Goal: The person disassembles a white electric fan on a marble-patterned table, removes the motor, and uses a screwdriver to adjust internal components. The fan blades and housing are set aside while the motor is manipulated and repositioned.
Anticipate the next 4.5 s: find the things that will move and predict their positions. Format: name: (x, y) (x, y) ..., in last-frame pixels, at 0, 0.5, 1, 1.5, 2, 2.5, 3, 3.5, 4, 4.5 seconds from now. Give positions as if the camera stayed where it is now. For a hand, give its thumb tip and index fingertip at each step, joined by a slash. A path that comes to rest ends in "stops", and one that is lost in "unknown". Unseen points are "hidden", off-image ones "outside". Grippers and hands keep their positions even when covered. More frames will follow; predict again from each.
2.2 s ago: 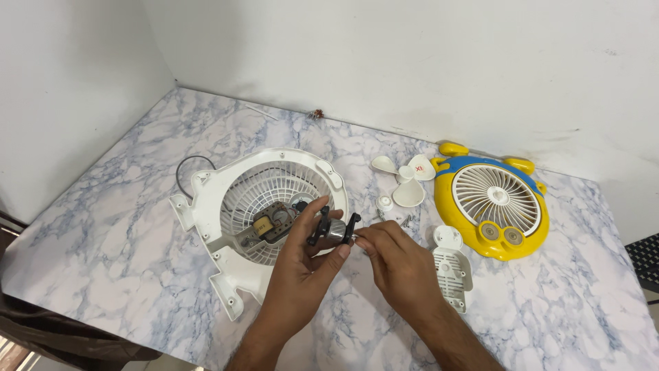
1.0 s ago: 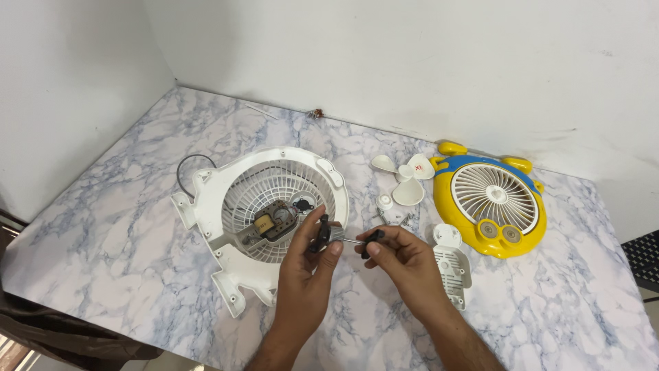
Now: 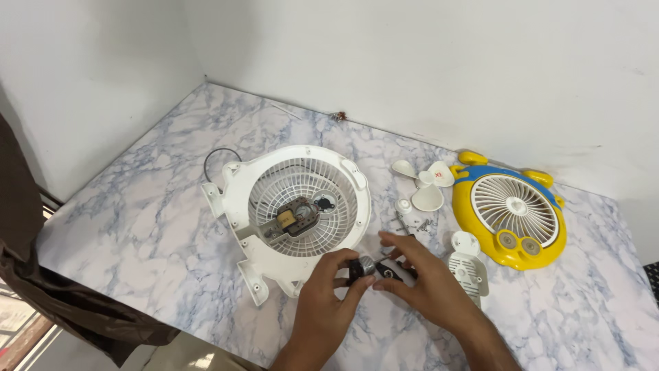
black bearing bracket: (354, 271) (335, 258) (302, 227) (303, 224) (319, 212) (317, 206) (317, 211) (332, 221) stops
left hand: (371, 279)/(357, 255) (350, 273)/(338, 246) (304, 242)/(297, 208) (302, 234)/(291, 199) (320, 226)/(306, 189) (311, 218)/(311, 193) (317, 227)/(308, 205) (327, 238)/(301, 221) (331, 241)/(282, 214) (327, 242)/(274, 217)
right hand: (378, 288)/(379, 235) (373, 280)/(375, 251) (369, 291)/(359, 268) (366, 295)/(353, 270) (361, 292)/(345, 264) (378, 279)/(360, 257) (364, 282)/(362, 256) (363, 250)/(365, 217) (352, 231)/(347, 211) (348, 234)/(346, 212)

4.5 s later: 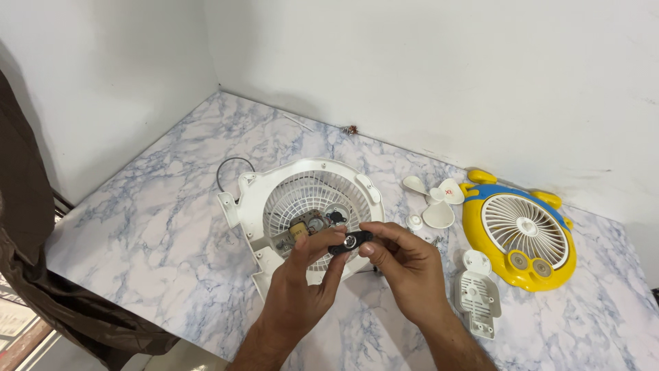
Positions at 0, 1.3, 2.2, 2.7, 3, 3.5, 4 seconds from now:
black bearing bracket: (351, 241) (382, 222) (365, 216) (356, 227) (336, 239) (328, 260) (321, 266)
motor stator with yellow coil: (308, 226) (314, 231) (309, 216) (333, 241) (327, 259) (322, 266) (316, 269)
white fan housing with grille: (309, 224) (309, 224) (309, 251) (321, 257) (322, 255) (317, 251) (321, 254)
left hand: (347, 257)/(303, 231) (319, 247)/(302, 231) (301, 196)/(321, 210) (343, 256)/(329, 218) (342, 278)/(322, 231) (333, 290)/(317, 241) (327, 291)/(307, 234)
right hand: (366, 250)/(364, 228) (402, 229)/(395, 216) (381, 231)/(374, 213) (369, 242)/(362, 225) (357, 257)/(347, 242) (346, 278)/(337, 263) (340, 286)/(330, 271)

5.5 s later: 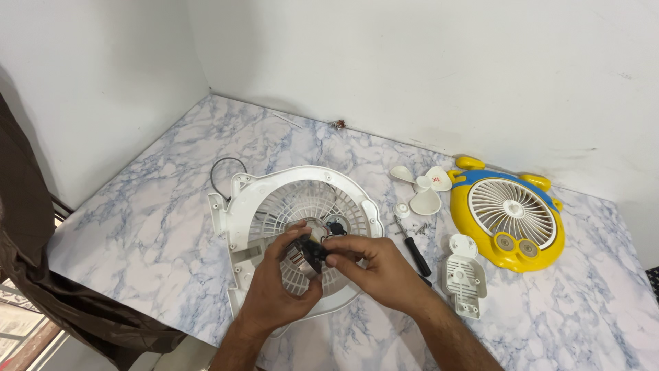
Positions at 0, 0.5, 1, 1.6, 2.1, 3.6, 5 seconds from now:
black bearing bracket: (313, 254) (312, 253) (308, 256) (310, 252) (312, 251) (339, 237) (299, 211)
motor stator with yellow coil: (308, 254) (307, 254) (302, 257) (305, 254) (306, 254) (337, 247) (303, 222)
left hand: (317, 278)/(298, 229) (320, 278)/(300, 229) (320, 280)/(293, 223) (322, 278)/(288, 220) (323, 277)/(289, 219) (326, 241)/(333, 219) (287, 219)/(290, 205)
right hand: (333, 262)/(324, 248) (330, 264)/(322, 241) (322, 272)/(313, 254) (330, 267)/(311, 251) (331, 267)/(316, 252) (353, 233)/(339, 234) (390, 231)/(383, 217)

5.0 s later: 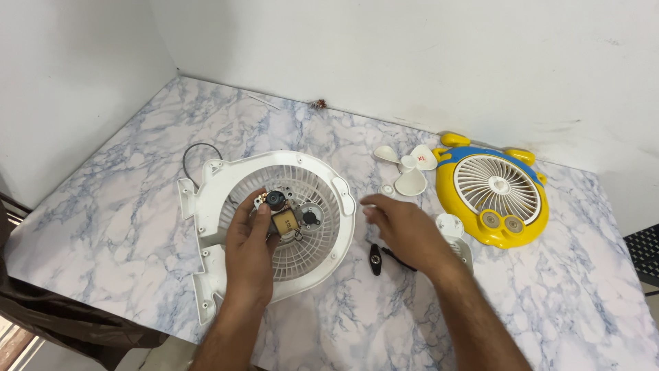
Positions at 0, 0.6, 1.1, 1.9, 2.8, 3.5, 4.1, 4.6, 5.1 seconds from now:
black bearing bracket: (275, 199) (278, 214) (272, 204) (306, 220) hidden hidden hidden hidden hidden
black bearing bracket: (375, 260) (375, 260) (371, 253) (326, 212) (310, 218) stops
motor stator with yellow coil: (279, 210) (278, 224) (276, 214) (309, 228) (312, 231) stops
left hand: (262, 209)/(265, 193) (267, 217)/(269, 202) (260, 216)/(259, 195) (294, 228)/(296, 203) (296, 230)/(298, 203) (298, 228)/(300, 203) (298, 230)/(299, 204) (298, 232)/(301, 203) (306, 232)/(303, 200)
right hand: (370, 215)/(363, 201) (387, 257)/(390, 245) (372, 268)/(388, 262) (339, 222)/(337, 203) (332, 227)/(321, 205) (330, 231)/(321, 207) (348, 236)/(325, 202) (328, 228)/(321, 200) (329, 228)/(321, 201)

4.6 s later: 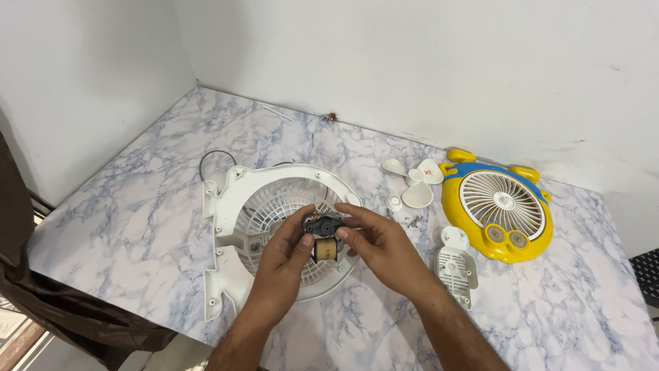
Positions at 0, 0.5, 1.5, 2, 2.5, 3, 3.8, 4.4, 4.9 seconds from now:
black bearing bracket: (325, 226) (324, 226) (321, 224) (320, 226) (326, 224) (329, 224) (326, 237) (324, 241) (325, 245)
white fan housing with grille: (287, 233) (287, 233) (287, 233) (287, 233) (287, 233) (284, 239) (283, 240) (278, 243) (276, 246)
left hand: (310, 236)/(314, 209) (318, 237)/(316, 206) (317, 231)/(313, 206) (325, 235)/(320, 208) (305, 238)/(314, 207) (294, 216)/(302, 216) (299, 226)/(307, 218) (293, 236)/(306, 222) (299, 239)/(310, 223)

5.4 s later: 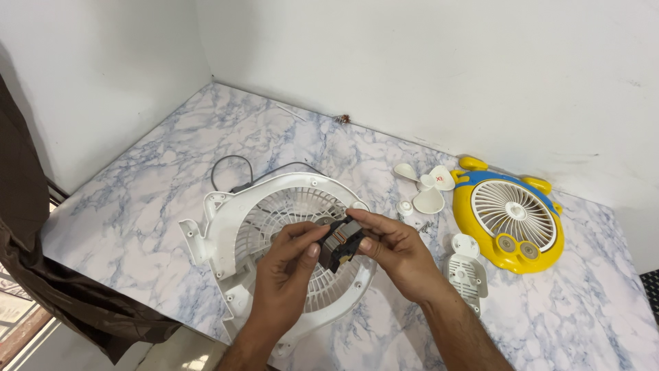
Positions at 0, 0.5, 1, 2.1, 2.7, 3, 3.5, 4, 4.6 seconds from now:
black bearing bracket: (335, 227) (337, 230) hidden hidden (327, 220) (331, 223) (328, 223) (298, 211) (285, 212)
black bearing bracket: (347, 250) (350, 252) (345, 242) (332, 233) (321, 289) (321, 289) (321, 289) (303, 290) hidden
motor stator with yellow coil: (341, 243) (343, 246) (338, 238) (331, 232) (328, 228) (333, 231) (329, 232) (301, 221) (287, 220)
white fan housing with grille: (290, 250) (288, 261) (292, 266) (296, 258) stops
left hand: (317, 247)/(328, 229) (323, 254)/(325, 237) (346, 261)/(321, 230) (334, 241)/(321, 205) (333, 236)/(322, 209) (336, 239)/(319, 208) (333, 240)/(324, 212) (301, 225)/(296, 202) (288, 228)/(278, 200)
right hand: (360, 244)/(349, 214) (362, 244)/(351, 216) (359, 243)/(352, 212) (357, 230)/(353, 209) (348, 239)/(349, 206) (354, 239)/(352, 205) (356, 231)/(355, 208) (316, 304)/(309, 295) (295, 302)/(318, 310)

